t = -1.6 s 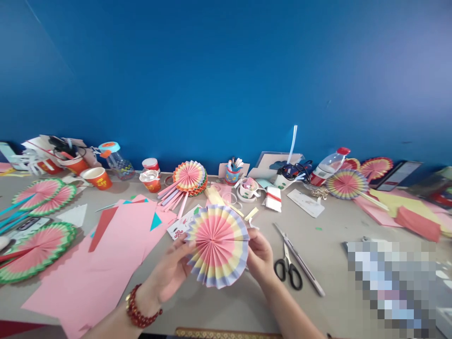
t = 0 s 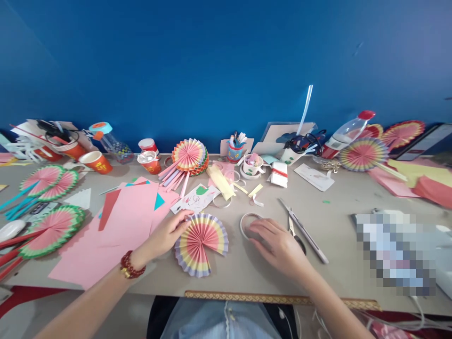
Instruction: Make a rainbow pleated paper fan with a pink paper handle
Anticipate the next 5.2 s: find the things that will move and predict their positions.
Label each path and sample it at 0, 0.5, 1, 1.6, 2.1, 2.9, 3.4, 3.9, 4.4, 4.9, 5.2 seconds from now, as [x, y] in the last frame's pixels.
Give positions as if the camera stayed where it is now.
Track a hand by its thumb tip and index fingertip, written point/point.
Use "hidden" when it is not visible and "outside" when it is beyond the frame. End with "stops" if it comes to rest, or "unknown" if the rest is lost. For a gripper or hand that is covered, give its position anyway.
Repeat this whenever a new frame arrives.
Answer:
rainbow pleated paper fan without handle: [201, 243] [203, 239] [203, 239] [203, 239] [203, 239] [203, 239] [203, 242] [183, 211] [180, 212] [168, 211] [171, 213]
wide pale yellow paper piece: [220, 182] [220, 182] [220, 182] [220, 182] [220, 182] [220, 182] [220, 182] [220, 182] [220, 182] [213, 169] [210, 164]
left hand: [190, 222]/[194, 213] [182, 218]/[189, 209] [176, 219]/[186, 207] [191, 218]/[199, 211] [195, 215]/[203, 205] [190, 215]/[195, 218] [195, 217]/[196, 223] [168, 195]/[174, 199] [170, 196]/[172, 201] [154, 197]/[159, 200] [158, 198]/[161, 203]
right hand: [255, 237]/[248, 231] [246, 229]/[238, 227] [290, 210]/[287, 204] [279, 211]/[273, 208] [260, 217]/[254, 214] [245, 225]/[238, 220] [246, 223]/[239, 220] [247, 224]/[239, 221] [220, 191]/[221, 194] [207, 185]/[208, 178] [212, 172]/[215, 171]

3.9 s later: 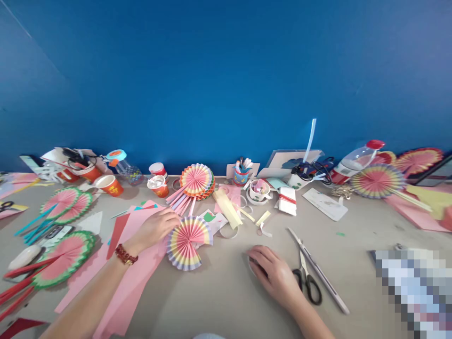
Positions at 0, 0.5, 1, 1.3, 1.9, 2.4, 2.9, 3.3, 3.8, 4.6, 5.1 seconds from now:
rainbow pleated paper fan without handle: [189, 241] [186, 242] [175, 240] [178, 243] [185, 241] [184, 239] [186, 244] [189, 239] [190, 243] [205, 253] [206, 252]
small pink paper sheet: [232, 195] [232, 195] [232, 195] [231, 192] [238, 172] [249, 215] [226, 189] [235, 210] [236, 276] stops
wide pale yellow paper piece: [227, 207] [227, 207] [220, 194] [218, 192] [239, 196] stops
narrow pale yellow paper strip: [247, 215] [247, 215] [247, 215] [247, 215] [247, 215] [247, 215] [235, 217] [234, 213] [233, 208] stops
left hand: [175, 224]/[181, 227] [177, 225]/[178, 229] [161, 225]/[166, 228] [165, 226]/[168, 231] [172, 225]/[177, 228] [172, 223]/[176, 226] [174, 225]/[177, 231] [178, 223]/[182, 225] [180, 223]/[185, 227] [197, 256]/[205, 245] [208, 253]/[212, 229]
right hand: [255, 260]/[246, 255] [226, 221]/[227, 223] [213, 210]/[214, 202] [218, 197]/[221, 196] [258, 180]/[260, 164] [266, 230]/[265, 229] [235, 203]/[234, 202] [254, 229]/[253, 231] [274, 282]/[255, 271] [272, 285]/[260, 284] [271, 284]/[259, 282]

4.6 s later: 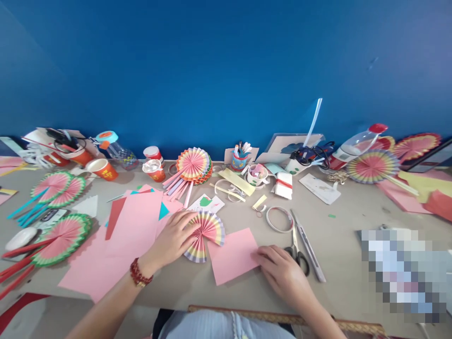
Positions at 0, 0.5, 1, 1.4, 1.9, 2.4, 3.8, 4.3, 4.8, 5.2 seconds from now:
rainbow pleated paper fan without handle: [202, 234] [203, 234] [192, 211] stops
small pink paper sheet: [234, 255] [234, 255] [234, 255] [232, 247] [231, 245] stops
left hand: [194, 237]/[202, 227] [205, 234]/[209, 213] [189, 211]/[194, 188] [225, 275]/[227, 263] [216, 258]/[216, 263] [219, 257]/[229, 244] [235, 287]/[235, 249] unknown
right hand: [266, 261]/[254, 261] [265, 261]/[254, 259] [265, 261]/[254, 259] [258, 261]/[249, 259] [257, 265]/[251, 265] [254, 246]/[251, 249] [248, 235]/[248, 239] [247, 233]/[248, 239] [249, 237]/[248, 237] [251, 238]/[250, 230]

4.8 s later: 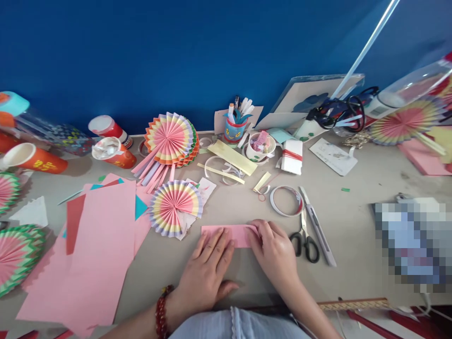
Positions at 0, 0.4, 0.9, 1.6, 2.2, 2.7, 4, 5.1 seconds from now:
left hand: [238, 284]/[235, 242] [239, 284]/[236, 242] [239, 284]/[237, 242] [224, 291]/[224, 247] [204, 284]/[207, 249] [213, 269]/[211, 239] [211, 270]/[223, 259] [230, 310]/[231, 265]
right hand: [252, 229]/[251, 228] [254, 231]/[253, 221] [254, 231]/[252, 221] [269, 265]/[255, 246] [271, 254]/[261, 240] [261, 243]/[252, 243] [249, 254]/[247, 256] [249, 249]/[247, 252]

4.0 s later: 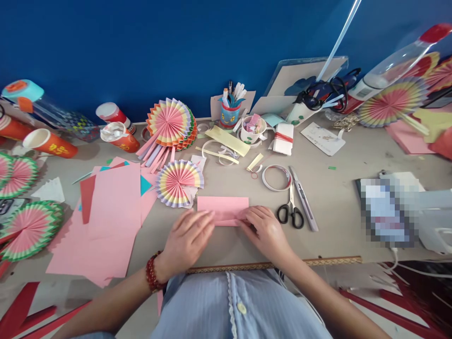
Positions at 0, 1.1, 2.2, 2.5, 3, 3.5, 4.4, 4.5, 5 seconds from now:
small pink paper sheet: [223, 211] [223, 209] [223, 209] [223, 209] [223, 210] [224, 210] [239, 213] [240, 209] [230, 205]
left hand: [207, 232]/[217, 223] [224, 264]/[226, 231] [226, 268]/[226, 231] [229, 268]/[227, 225] [231, 264]/[228, 224] [205, 252]/[203, 222] [214, 229]/[216, 211] [231, 243]/[228, 216] [220, 227]/[225, 222]
right hand: [240, 220]/[238, 221] [241, 216]/[239, 219] [241, 215]/[243, 219] [244, 216]/[241, 215] [242, 235]/[234, 227] [255, 235]/[245, 226] [246, 204]/[234, 188] [249, 204]/[237, 197] [237, 224]/[228, 211]

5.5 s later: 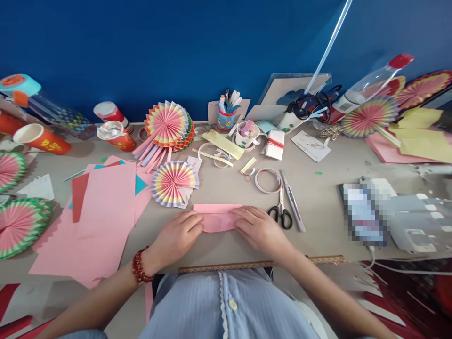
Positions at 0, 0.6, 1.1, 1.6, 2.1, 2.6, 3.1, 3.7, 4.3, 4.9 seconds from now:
left hand: [198, 228]/[204, 231] [201, 215]/[203, 215] [221, 265]/[222, 230] [221, 271]/[223, 227] stops
right hand: [239, 223]/[235, 227] [234, 213]/[234, 219] [236, 216]/[233, 219] [234, 216]/[233, 218] [234, 216]/[233, 218] [234, 215]/[233, 218] [237, 215]/[236, 215] [240, 213]/[243, 216] [243, 213]/[243, 218] [254, 234]/[240, 225]

